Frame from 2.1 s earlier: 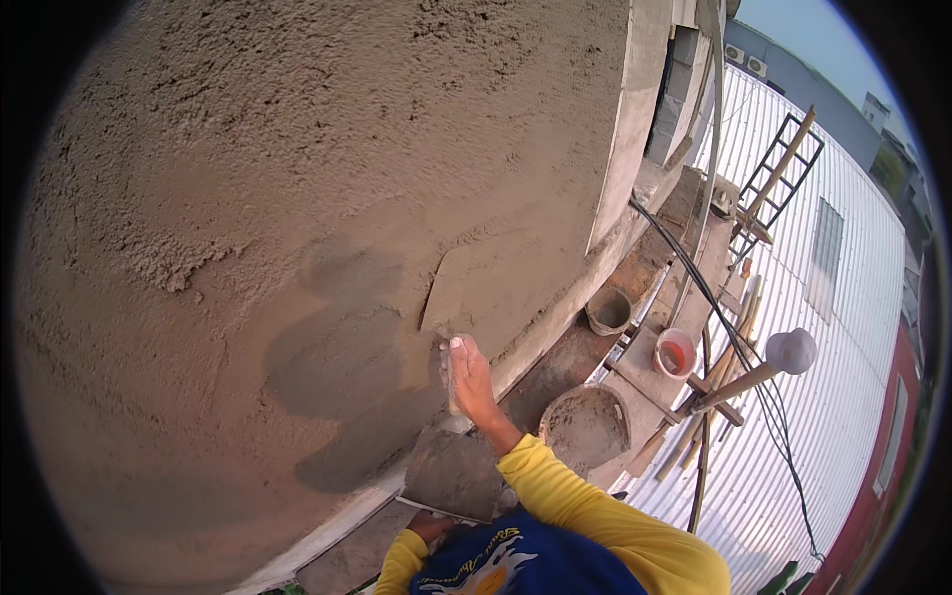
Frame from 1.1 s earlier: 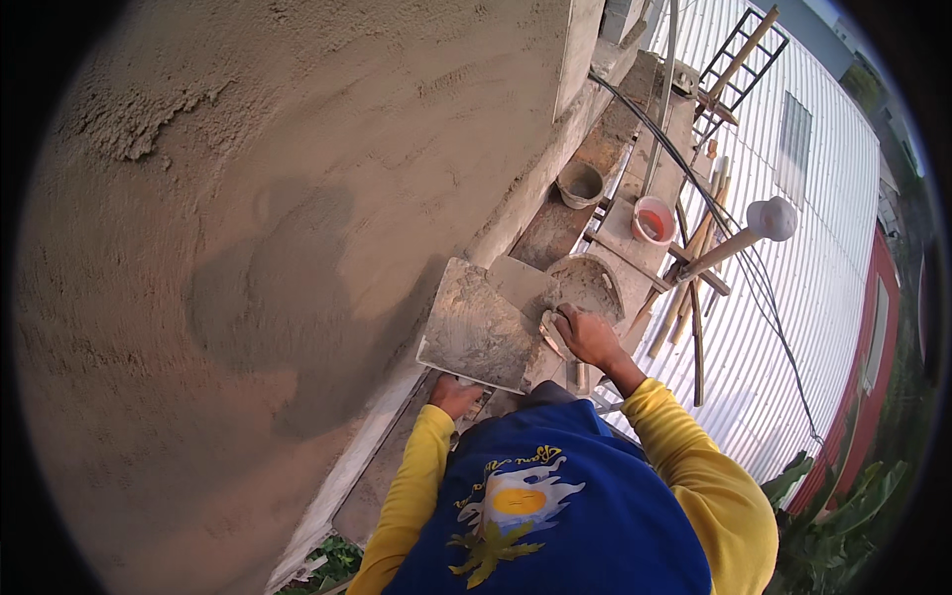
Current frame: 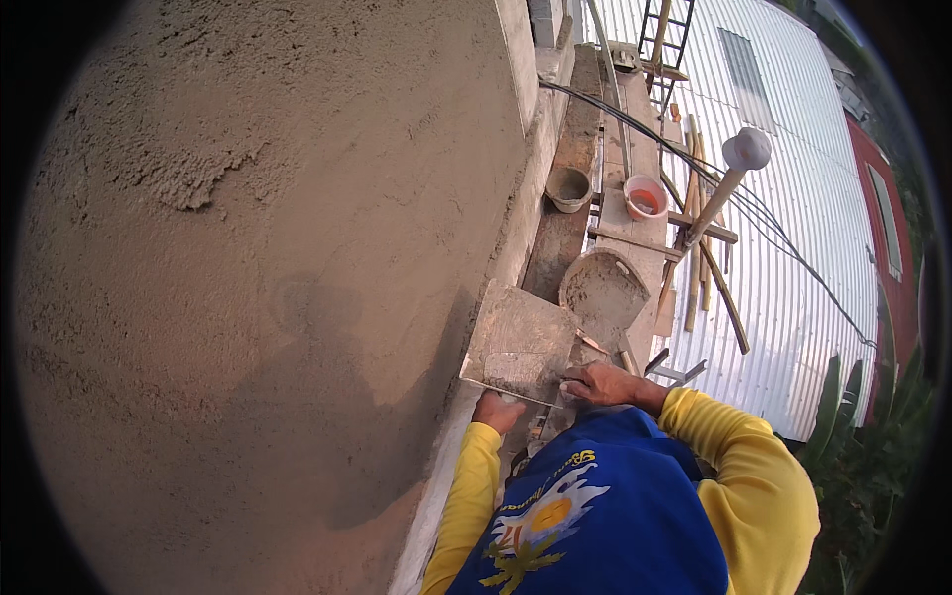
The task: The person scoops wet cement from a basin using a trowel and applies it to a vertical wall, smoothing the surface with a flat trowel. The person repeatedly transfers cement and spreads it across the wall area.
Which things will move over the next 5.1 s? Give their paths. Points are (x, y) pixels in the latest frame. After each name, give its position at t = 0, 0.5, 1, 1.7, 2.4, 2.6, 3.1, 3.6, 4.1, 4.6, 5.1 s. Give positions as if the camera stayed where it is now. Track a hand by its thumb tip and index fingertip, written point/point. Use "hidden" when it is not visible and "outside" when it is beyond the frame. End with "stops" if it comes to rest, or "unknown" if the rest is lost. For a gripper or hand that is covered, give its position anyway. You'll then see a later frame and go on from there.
steel trowel with wooden handle: (530, 372) (627, 133) (605, 98) (637, 299) (631, 305) (616, 294) (602, 292) (631, 345) (596, 306) (606, 331) (596, 294)
square plastering hawk board: (519, 345) (502, 384) (502, 387) (542, 348) (553, 340) (551, 335) (546, 332) (543, 330) (541, 329) (539, 334) (542, 326)
left hand: (517, 405)/(500, 392) (505, 431)/(498, 436) (517, 438)/(499, 442) (556, 383)/(552, 384) (575, 358)/(574, 362) (573, 355)/(568, 357) (568, 350)/(565, 353) (565, 348)/(564, 349) (559, 346)/(552, 346) (560, 352)/(555, 353) (560, 344)/(551, 342)
right hand: (565, 390)/(567, 382) (613, 181)/(607, 179) (585, 91)/(605, 99) (641, 314)/(647, 316) (635, 317)/(640, 317) (628, 304)/(631, 301) (614, 302)/(614, 297) (639, 349)/(644, 351) (604, 307)/(600, 318) (612, 336)/(618, 342) (600, 299)/(605, 307)

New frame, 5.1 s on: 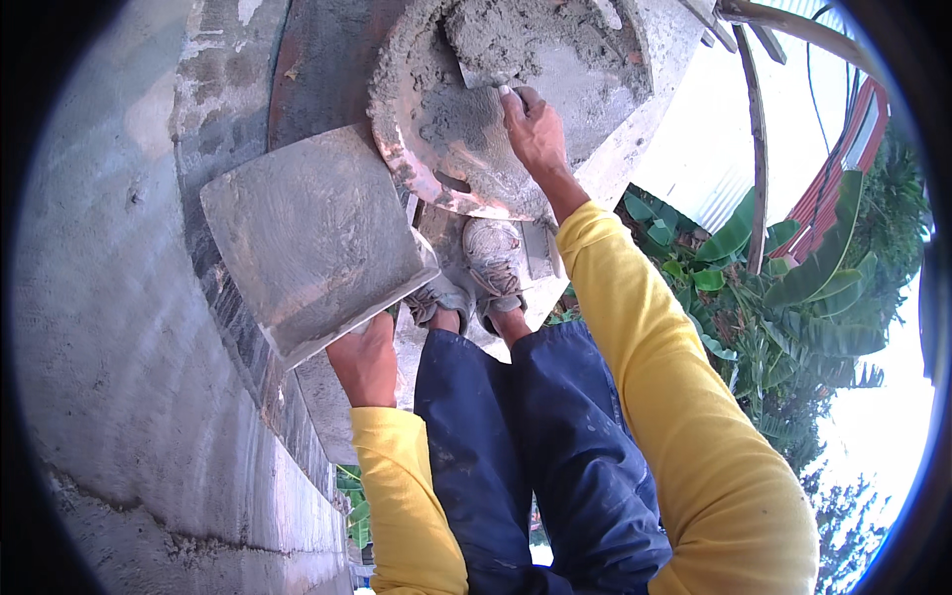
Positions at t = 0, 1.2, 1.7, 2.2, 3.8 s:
steel trowel with wooden handle: (489, 65) (580, 94) (461, 116) (627, 155) hidden
square plastering hawk board: (317, 242) (352, 262) (342, 270) (395, 255) outside
left hand: (380, 307)/(356, 287) (386, 347)/(378, 327) (381, 344)/(364, 325) (421, 355)/(430, 331) outside
right hand: (501, 89)/(511, 99) (593, 136)/(598, 132) (477, 138)/(481, 141) (636, 268)/(644, 226) unknown

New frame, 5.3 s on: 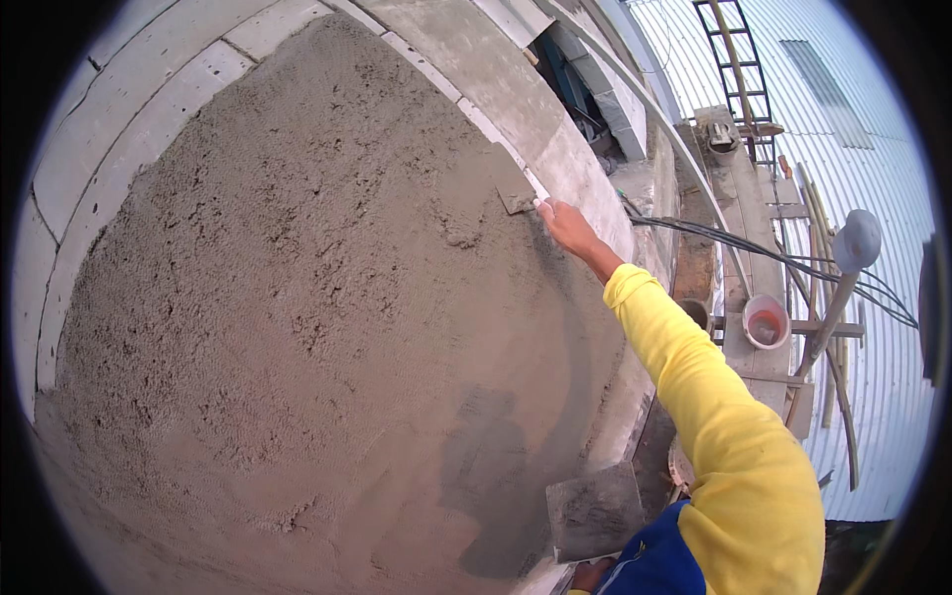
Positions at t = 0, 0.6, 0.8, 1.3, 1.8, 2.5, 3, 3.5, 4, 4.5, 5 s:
steel trowel with wooden handle: (518, 193) (530, 223) (500, 236) (544, 413) (660, 464) (607, 333) (487, 377) (498, 289) (503, 299) (557, 254) (564, 262)
square plastering hawk board: (595, 513) (597, 512) (598, 514) (608, 487) (607, 473) (599, 497) (593, 523) (597, 521) (597, 511) (600, 515) (604, 518)
left hand: (612, 558)/(604, 556) (617, 556)/(609, 556) (618, 556)/(610, 557) (617, 538)/(610, 539) (620, 526)/(617, 527) (614, 544)/(616, 545) (609, 563)/(603, 568) (613, 563)/(605, 569) (612, 557)/(603, 564) (618, 563)/(609, 569) (620, 561)/(608, 570)
right hand: (536, 207)/(540, 220) (541, 237)/(545, 254) (513, 246)/(514, 270) (569, 419)/(585, 412) (688, 472)/(698, 464) (618, 377)/(620, 374) (515, 396)/(524, 374) (515, 301)/(504, 323) (528, 319)/(534, 327) (570, 272)/(569, 287) (577, 275)/(578, 290)

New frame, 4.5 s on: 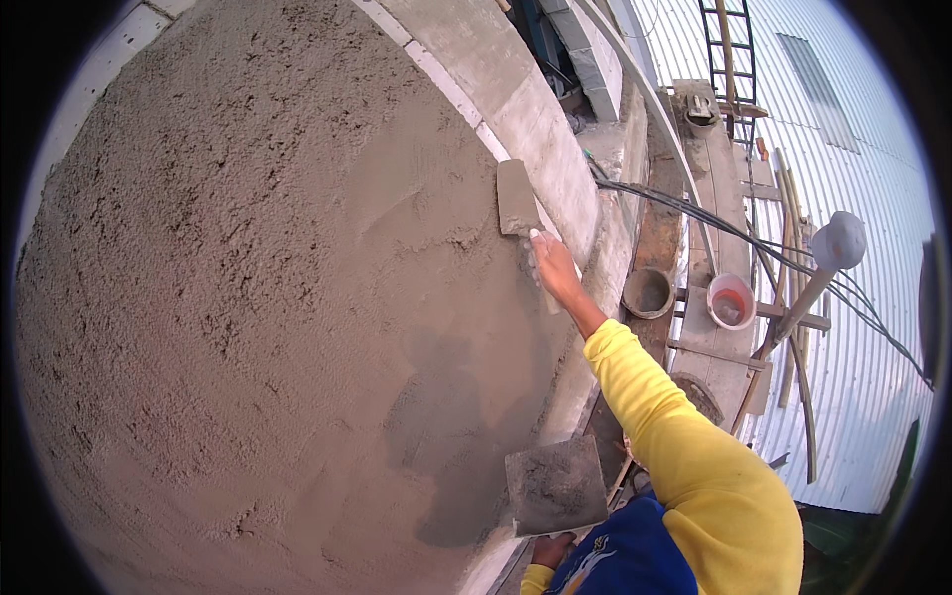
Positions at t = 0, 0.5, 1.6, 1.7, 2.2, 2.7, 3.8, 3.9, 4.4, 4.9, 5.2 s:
steel trowel with wooden handle: (521, 214) (527, 222) (608, 482) (595, 478) (570, 402) (512, 299) (512, 326) (536, 301) (566, 263) (560, 272) (585, 337)
square plastering hawk board: (556, 486) (560, 491) (546, 486) (551, 487) (550, 490) (541, 506) (547, 499) (545, 502) (553, 502) (558, 501) (559, 496)
left hand: (574, 537)/(565, 541) (576, 537)/(565, 543) (552, 540)/(550, 534) (554, 538)/(552, 530) (552, 540)/(554, 540) (548, 551)/(541, 554) (556, 550)/(546, 555) (554, 552)/(543, 556) (560, 550)/(557, 558) (571, 547)/(567, 551) (564, 543)/(561, 546)
right hand: (534, 235)/(532, 251) (542, 238)/(542, 253) (626, 502)/(636, 495) (618, 500)/(627, 494) (583, 426)/(583, 433) (509, 335)/(524, 323) (531, 350)/(534, 351) (551, 323)/(554, 325) (574, 280)/(575, 287) (571, 285)/(572, 292) (590, 354)/(595, 363)

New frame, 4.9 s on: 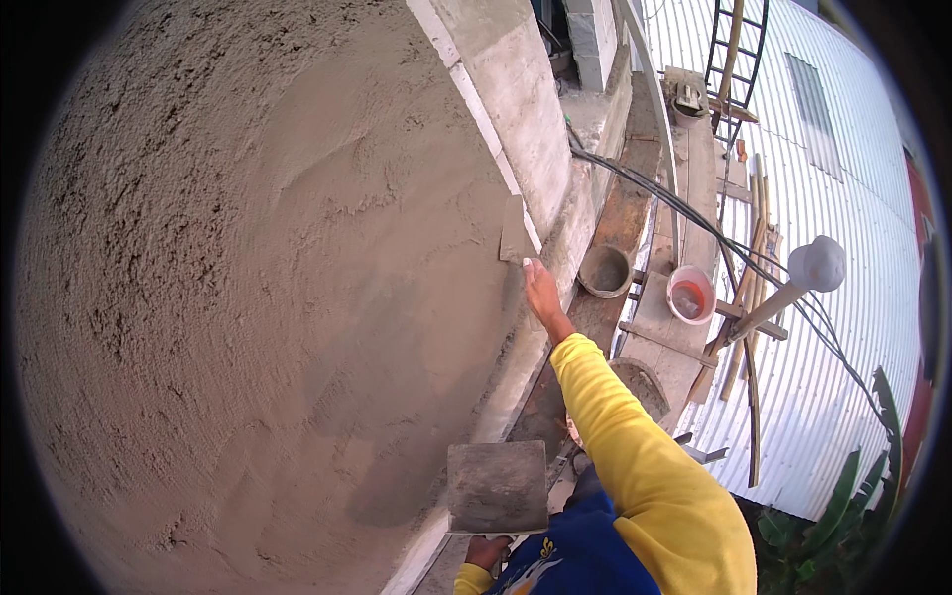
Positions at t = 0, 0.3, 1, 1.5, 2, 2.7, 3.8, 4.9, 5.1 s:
steel trowel with wooden handle: (516, 244) (535, 317) (498, 495) (495, 521) (504, 349) (338, 287) (216, 89) (213, 474) (265, 365)
square plastering hawk board: (497, 488) (497, 480) (503, 475) (506, 480) (474, 500) (483, 501) (498, 472) (481, 499) (481, 500)
left hand: (511, 537)/(507, 540) (502, 530)/(500, 531) (500, 530)/(498, 514) (495, 533)/(492, 517) (481, 544)/(478, 545) (490, 550)/(481, 547) (505, 517)/(495, 508) (490, 545)/(484, 542) (492, 546)/(484, 541)
right hand: (527, 260)/(527, 267) (540, 337)/(544, 346) (541, 512)/(549, 492) (516, 536)/(523, 531) (399, 434)/(439, 389) (364, 361)/(379, 325) (270, 76)/(298, 53) (257, 500)/(274, 474) (300, 409)/(312, 406)

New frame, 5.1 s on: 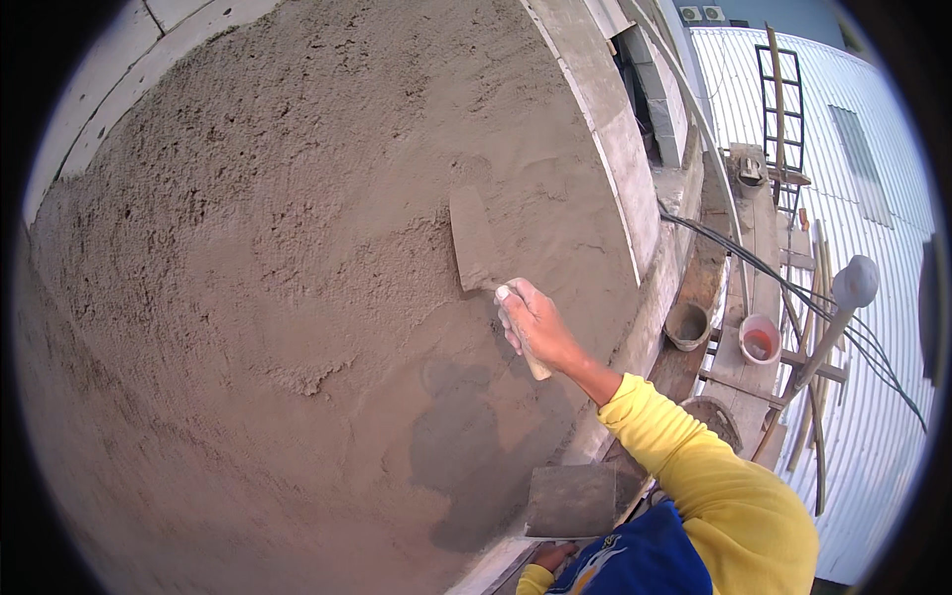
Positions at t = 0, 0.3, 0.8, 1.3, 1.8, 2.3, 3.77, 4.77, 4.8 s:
steel trowel with wooden handle: (479, 265) (442, 283) (464, 218) (557, 174) (529, 420) (727, 474) (694, 449) (613, 493) (615, 492)
square plastering hawk board: (571, 503) (574, 501) (573, 504) (582, 492) (577, 500) (572, 548) (608, 536) (577, 545) (579, 544)
left hand: (575, 549)/(565, 550) (582, 545)/(571, 550) (581, 554)/(577, 552) (591, 534)/(583, 538) (581, 541)/(573, 547) (571, 581)/(569, 583) (623, 552)/(619, 554) (591, 563)/(587, 565) (592, 563)/(587, 564)
right hand: (498, 299)/(499, 308) (459, 322)/(470, 331) (493, 247)/(506, 241) (571, 195)/(572, 206) (562, 434)/(568, 422) (722, 496)/(732, 495) (689, 472)/(697, 468) (622, 505)/(629, 503) (624, 506)/(630, 503)

